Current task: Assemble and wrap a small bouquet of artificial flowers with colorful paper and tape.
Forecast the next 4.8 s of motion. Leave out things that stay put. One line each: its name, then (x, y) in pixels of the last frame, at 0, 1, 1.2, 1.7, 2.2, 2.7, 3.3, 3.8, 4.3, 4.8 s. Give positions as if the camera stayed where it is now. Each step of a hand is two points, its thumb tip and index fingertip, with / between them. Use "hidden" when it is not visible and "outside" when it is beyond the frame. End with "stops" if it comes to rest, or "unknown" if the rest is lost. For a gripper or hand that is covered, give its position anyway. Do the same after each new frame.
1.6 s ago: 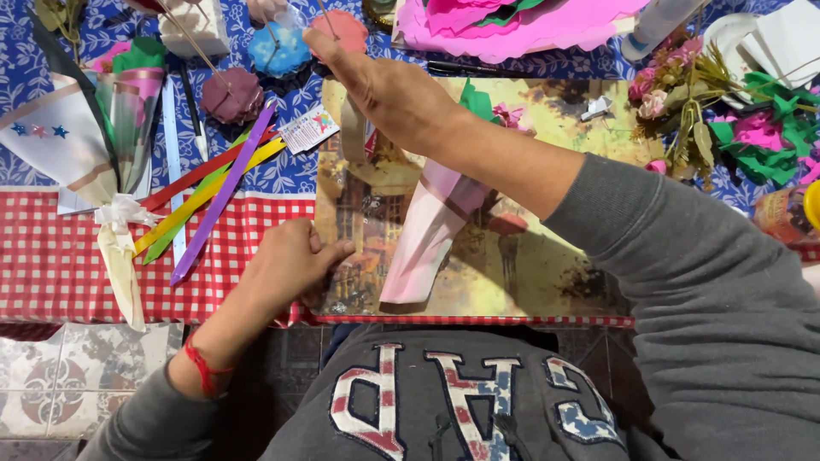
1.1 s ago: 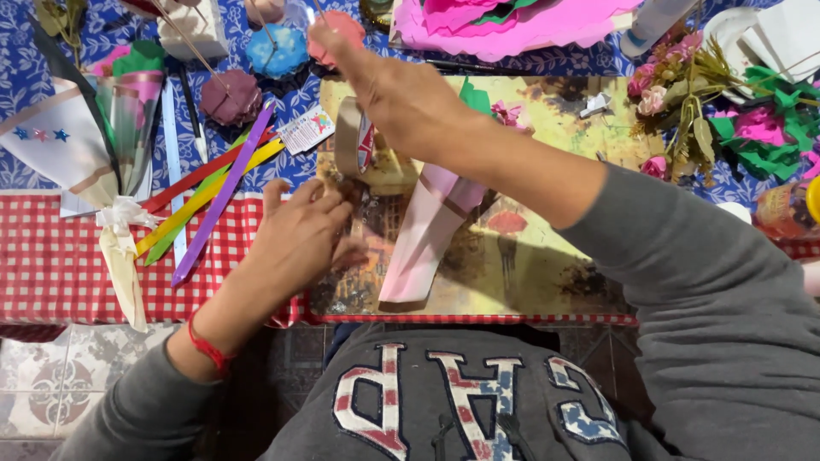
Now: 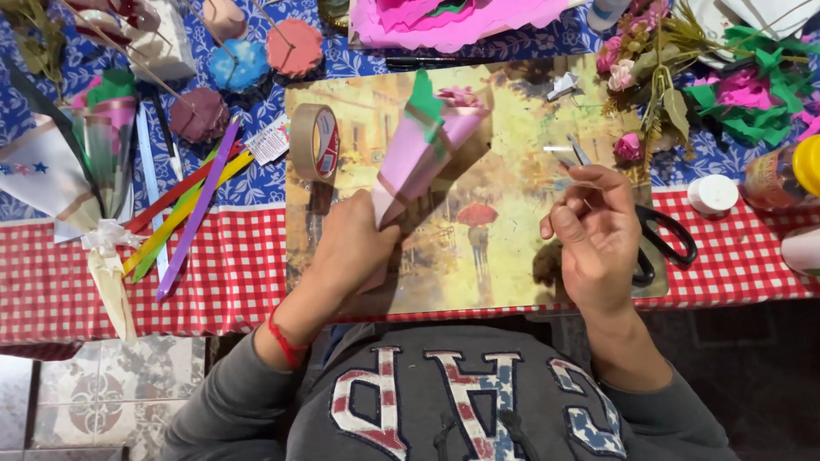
pink and green wrapped bouquet: (418, 156) (465, 114) (462, 115) (462, 88) (403, 69) (322, 94) (369, 140) (359, 121) (306, 111) (287, 140)
left hand: (395, 225)/(373, 213) (480, 277)/(447, 198) (448, 306)/(455, 242) (420, 260)/(434, 218) (410, 234)/(418, 218) (414, 243)/(425, 225) (401, 279)/(413, 259) (403, 278)/(411, 259) (401, 227)/(430, 202) (412, 254)/(440, 237)
right hand: (557, 213)/(579, 173) (461, 193)/(498, 101) (469, 200)/(482, 178) (466, 141)/(454, 68) (469, 185)/(523, 64) (416, 250)/(494, 208) (423, 252)/(500, 193) (437, 237)/(511, 174) (422, 234)/(508, 175) (417, 233)/(496, 162)

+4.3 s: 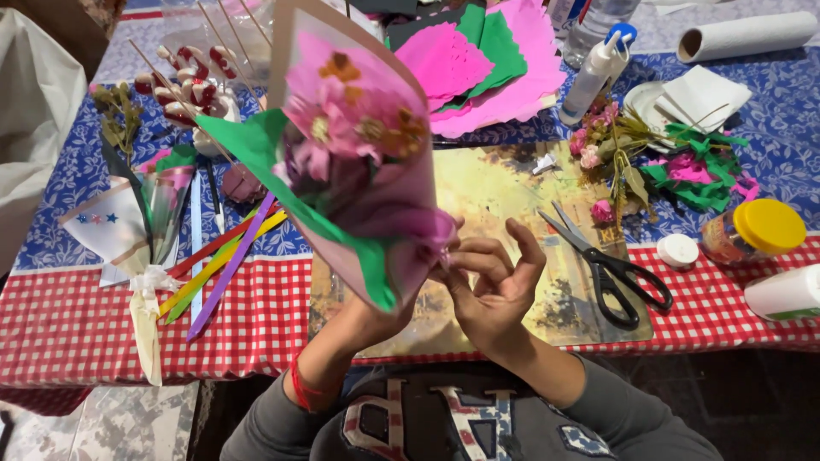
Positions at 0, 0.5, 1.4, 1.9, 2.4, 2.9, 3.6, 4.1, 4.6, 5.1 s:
pink and green wrapped bouquet: (359, 173) (346, 193) (465, 174) (367, 191) (405, 167) (387, 176) (363, 169) (360, 157) (366, 162) (380, 176)
left hand: (426, 265)/(450, 243) (438, 283)/(461, 268) (433, 264)/(447, 252) (427, 257)/(433, 241) (422, 263)/(419, 252) (436, 256)/(438, 242) (418, 254)/(426, 248) (420, 249)/(415, 229) (424, 252)/(422, 237) (416, 269)/(419, 245)
right hand: (443, 272)/(511, 224) (438, 271)/(502, 213) (455, 251)/(488, 222) (446, 273)/(508, 231) (445, 274)/(515, 217) (449, 255)/(504, 197) (468, 267)/(500, 226) (447, 268)/(461, 253) (445, 262)/(469, 251) (450, 251)/(450, 227)

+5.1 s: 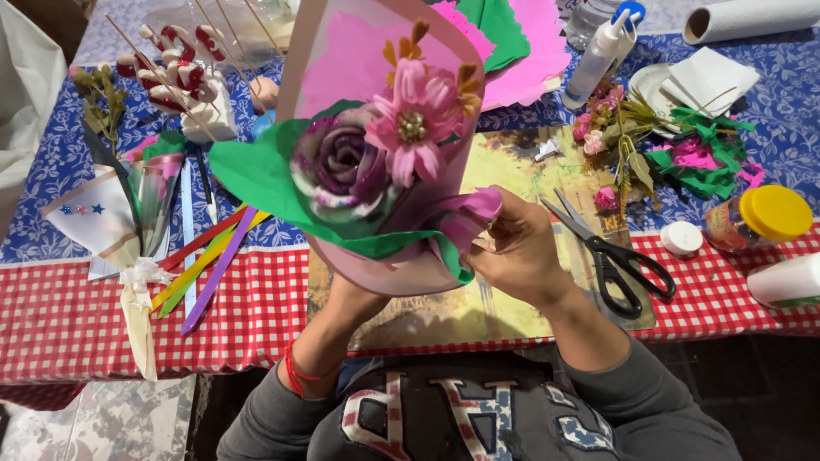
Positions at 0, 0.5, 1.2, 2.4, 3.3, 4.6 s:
pink and green wrapped bouquet: (378, 166) (415, 155) (367, 182) (437, 143) (487, 201) (427, 166)
left hand: (416, 262)/(419, 238) (422, 260)/(432, 250) (420, 273)/(420, 251) (415, 251)/(419, 236) (428, 291)/(428, 268) (421, 274)/(399, 241)
right hand: (452, 244)/(452, 219) (449, 262)/(456, 210) (437, 273)/(464, 251) (441, 265)/(446, 254) (445, 258)/(435, 225) (445, 264)/(455, 227)

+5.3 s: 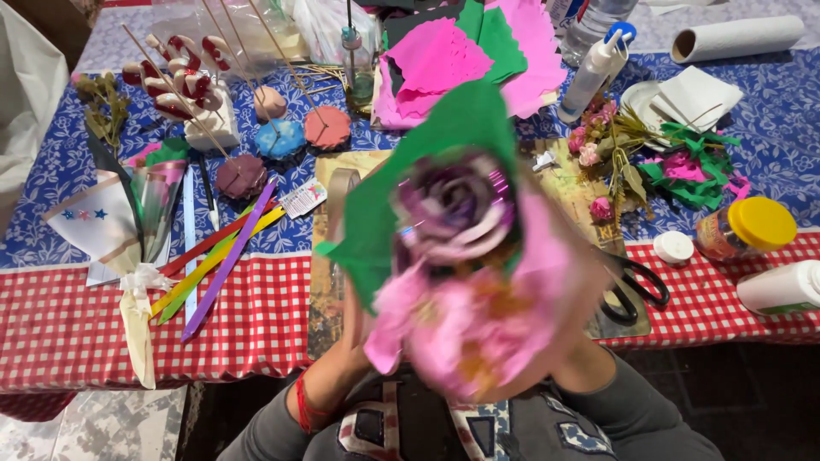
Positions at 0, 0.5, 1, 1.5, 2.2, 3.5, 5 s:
pink and green wrapped bouquet: (468, 250) (524, 243) (562, 269) (562, 203) (437, 235) (408, 149) (484, 174)
left hand: (416, 286)/(418, 269) (420, 279)/(422, 276) (434, 299)/(437, 269) (430, 269)/(423, 249) (403, 310)/(401, 308) (437, 304)/(438, 258) (427, 304)/(462, 306)
right hand: (479, 252)/(467, 226) (506, 247)/(487, 227) (523, 231)/(497, 216) (497, 234)/(481, 217) (450, 284)/(447, 269) (440, 289)/(434, 272) (453, 286)/(452, 236)

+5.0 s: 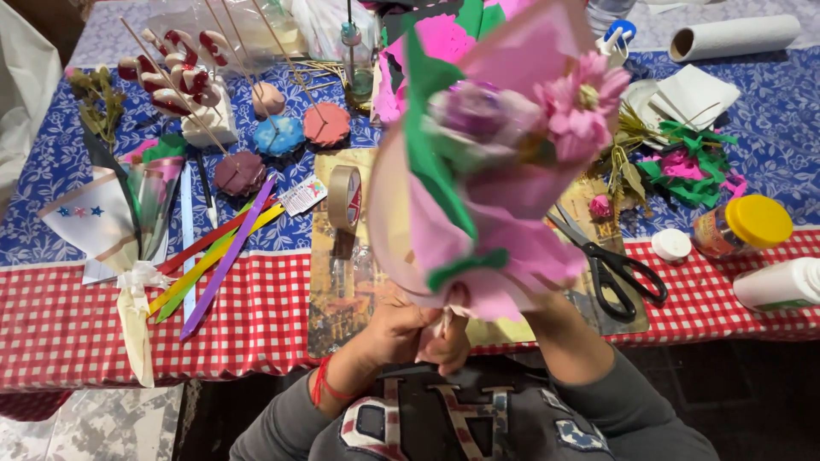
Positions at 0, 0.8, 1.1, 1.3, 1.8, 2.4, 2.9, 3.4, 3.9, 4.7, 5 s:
pink and green wrapped bouquet: (487, 173) (532, 200) (462, 151) (467, 176) (418, 197) (421, 186) (425, 182) (440, 188) (451, 196) (477, 221) (459, 234)
left hand: (429, 304)/(464, 306) (445, 315)/(476, 316) (426, 271)/(452, 264) (431, 276)/(446, 271) (432, 280)/(432, 263) (446, 286)/(436, 275) (437, 277)/(443, 272) (437, 272)/(442, 265) (440, 273)/(437, 268) (448, 285)/(445, 273) (438, 284)/(433, 279)
right hand: (456, 285)/(454, 236) (489, 265)/(464, 219) (490, 274)/(471, 221) (455, 287)/(448, 270) (502, 290)/(526, 216) (437, 295)/(456, 281) (464, 263)/(450, 247) (449, 261)/(458, 236) (429, 274)/(444, 267) (436, 310)/(435, 292) (470, 328)/(515, 281)

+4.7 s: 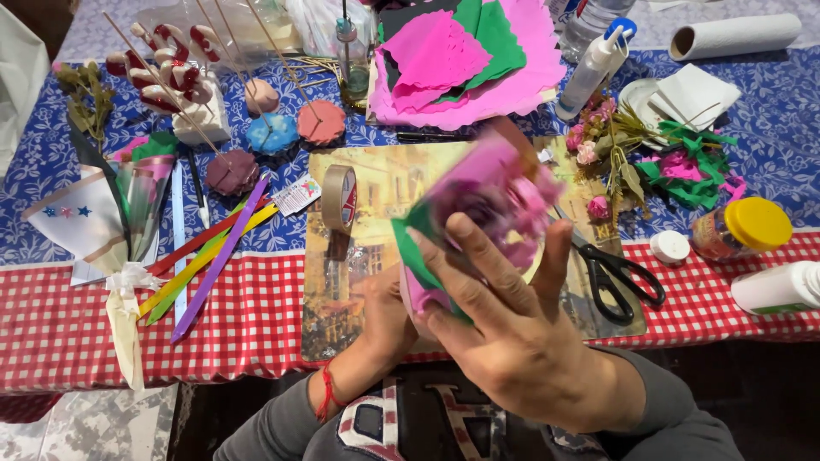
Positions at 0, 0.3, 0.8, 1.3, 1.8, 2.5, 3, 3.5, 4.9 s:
pink and green wrapped bouquet: (471, 224) (454, 236) (449, 224) (436, 221) (457, 215) (455, 198) (479, 201) (481, 210) (498, 261)
left hand: (441, 288)/(439, 276) (432, 287)/(427, 281) (435, 288)/(436, 280) (423, 274)/(423, 242) (448, 298)/(446, 295) (435, 293)/(437, 278) (451, 293)/(459, 290) (440, 300)/(455, 281) (432, 325)/(451, 315)
right hand: (428, 318)/(427, 299) (462, 339)/(509, 291) (391, 348)/(401, 324) (594, 332)/(574, 216) (494, 229)/(514, 211) (595, 237)/(627, 160) (588, 169)/(480, 171) (569, 134)/(470, 152) (509, 212)/(488, 205)

